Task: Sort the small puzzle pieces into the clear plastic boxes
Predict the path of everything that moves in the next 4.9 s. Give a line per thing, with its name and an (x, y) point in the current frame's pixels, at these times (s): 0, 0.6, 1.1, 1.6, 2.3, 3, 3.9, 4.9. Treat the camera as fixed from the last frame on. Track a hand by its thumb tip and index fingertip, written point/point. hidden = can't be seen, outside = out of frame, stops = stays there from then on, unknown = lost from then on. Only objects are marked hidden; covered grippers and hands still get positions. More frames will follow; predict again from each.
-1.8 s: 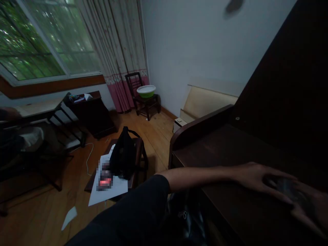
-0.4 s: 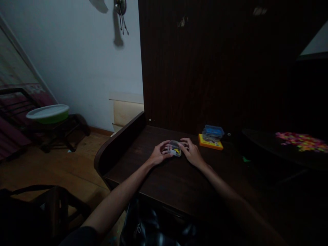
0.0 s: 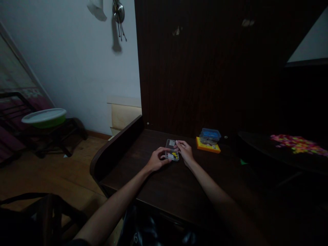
small clear plastic box with white label: (173, 152) (155, 140) (153, 138) (157, 140) (147, 130) (145, 130) stops
small yellow puzzle pieces: (175, 155) (157, 141) hidden hidden (156, 143) stops
left hand: (173, 161)/(171, 151) (156, 145)/(153, 137) (151, 143)/(153, 135) (149, 144)/(156, 139) (147, 136)/(147, 129) (148, 133)/(144, 133) (162, 142)/(162, 138) (163, 146)/(162, 140)
right hand: (176, 142)/(176, 143) (177, 147)/(174, 151) (175, 149)/(173, 154) (174, 150)/(172, 155) (174, 150)/(172, 155) (173, 150)/(172, 156) (174, 151)/(173, 156) (214, 139)/(209, 133)

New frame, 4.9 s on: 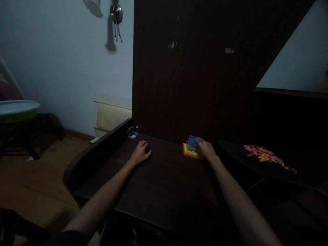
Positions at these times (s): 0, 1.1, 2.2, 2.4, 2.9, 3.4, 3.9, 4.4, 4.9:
clear hinged plastic box (blue pieces): (193, 141) (163, 165) (159, 163) (161, 163) (167, 161) (143, 141) (140, 138) (145, 139) (146, 141)
small blue puzzle pieces: (192, 142) (163, 166) (160, 164) (161, 165) (167, 164) (143, 143) (140, 140) (144, 142) (147, 144)
left hand: (151, 151)/(150, 145) (164, 174)/(165, 156) (161, 172)/(163, 153) (163, 172)/(162, 151) (163, 169)/(163, 148) (144, 147)/(139, 132) (137, 146)/(140, 133) (138, 147)/(148, 137) (137, 148)/(149, 140)
right hand: (199, 146)/(195, 140) (168, 172)/(164, 162) (166, 170)/(158, 163) (168, 167)/(161, 158) (171, 142)/(171, 144) (160, 138)/(153, 142) (148, 138)/(144, 138) (147, 143)/(142, 138) (148, 146)/(142, 140)

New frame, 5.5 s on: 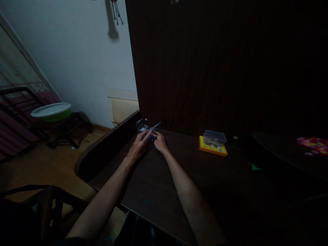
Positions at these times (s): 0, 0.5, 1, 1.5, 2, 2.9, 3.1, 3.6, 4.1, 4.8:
clear hinged plastic box (blue pieces): (151, 133) (150, 132) (150, 132) (149, 132) (149, 132) (149, 132) (149, 132) (149, 132) (147, 132) (137, 132)
left hand: (145, 142)/(151, 132) (146, 141)/(149, 130) (147, 141)/(149, 129) (147, 141)/(149, 129) (146, 141)/(149, 129) (146, 142)/(149, 129) (146, 141)/(148, 128) (146, 142)/(149, 129) (147, 141)/(148, 128) (140, 139)/(134, 127)

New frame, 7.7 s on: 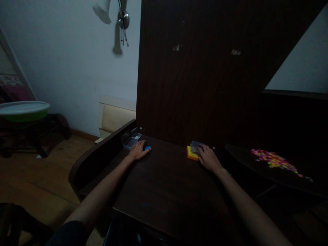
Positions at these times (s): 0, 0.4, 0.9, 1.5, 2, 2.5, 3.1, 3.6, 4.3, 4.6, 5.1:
clear hinged plastic box (dark red pieces): (197, 147) (196, 147) (195, 146) (177, 167) (174, 170) (174, 169) (172, 170) (180, 174) (182, 176) (173, 157) (147, 136)
small dark red puzzle pieces: hidden hidden hidden hidden hidden hidden hidden (179, 176) (180, 181) (172, 161) (147, 140)
left hand: (150, 149)/(147, 142) (148, 149)/(145, 143) (153, 154)/(151, 144) (155, 151)/(154, 140) (174, 181)/(177, 161) (174, 179)/(176, 162) (173, 178)/(175, 163) (175, 182)/(178, 160) (176, 186)/(183, 164) (170, 167)/(171, 148) (147, 144)/(145, 131)
right hand: (199, 155)/(196, 148) (196, 151)/(196, 144) (197, 150)/(194, 144) (180, 174)/(175, 164) (176, 179)/(173, 167) (178, 177)/(173, 167) (175, 177)/(173, 169) (187, 166)/(183, 165) (195, 160)/(188, 163) (189, 164)/(186, 160) (172, 157)/(169, 156)

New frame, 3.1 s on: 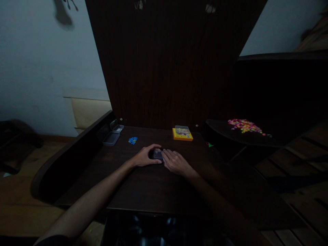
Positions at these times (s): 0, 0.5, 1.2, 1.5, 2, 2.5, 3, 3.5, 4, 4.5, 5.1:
clear hinged plastic box (dark red pieces): (159, 155) (166, 158) (168, 159) (157, 143) (127, 127) (128, 126) (130, 129) (133, 131) (134, 131) (134, 131) (129, 128)
small dark red puzzle pieces: hidden (166, 159) (167, 163) (157, 147) (129, 131) hidden hidden hidden hidden hidden hidden
left hand: (160, 163)/(161, 148) (162, 166)/(163, 144) (163, 170)/(168, 147) (156, 153)/(154, 134) (129, 135)/(125, 121) (127, 137)/(129, 122) (125, 139)/(131, 125) (124, 140)/(134, 129) (126, 138)/(136, 128) (127, 138)/(135, 127) (127, 136)/(127, 123)
right hand: (163, 161)/(160, 153) (172, 149)/(169, 148) (179, 142)/(174, 145) (174, 146)/(172, 142) (157, 143)/(155, 142) (139, 132)/(135, 132) (137, 136)/(134, 132) stops

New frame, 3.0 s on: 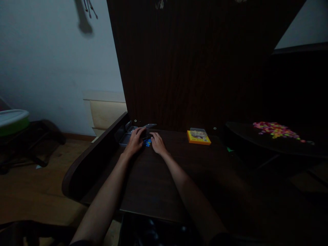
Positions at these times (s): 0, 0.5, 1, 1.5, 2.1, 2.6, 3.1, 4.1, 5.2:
left hand: (140, 140)/(146, 127) (140, 141)/(149, 130) (141, 140)/(151, 130) (143, 140)/(151, 129) (142, 138)/(142, 124) (147, 136)/(141, 127) (145, 134)/(141, 127) (140, 138)/(143, 135) (155, 145)/(154, 137)
right hand: (152, 137)/(148, 133) (151, 138)/(148, 132) (148, 140)/(146, 134) (149, 140)/(147, 135) (150, 139)/(148, 134) (151, 136)/(149, 133) (154, 134)/(151, 134) (151, 133)/(149, 135) (188, 137)/(185, 137)

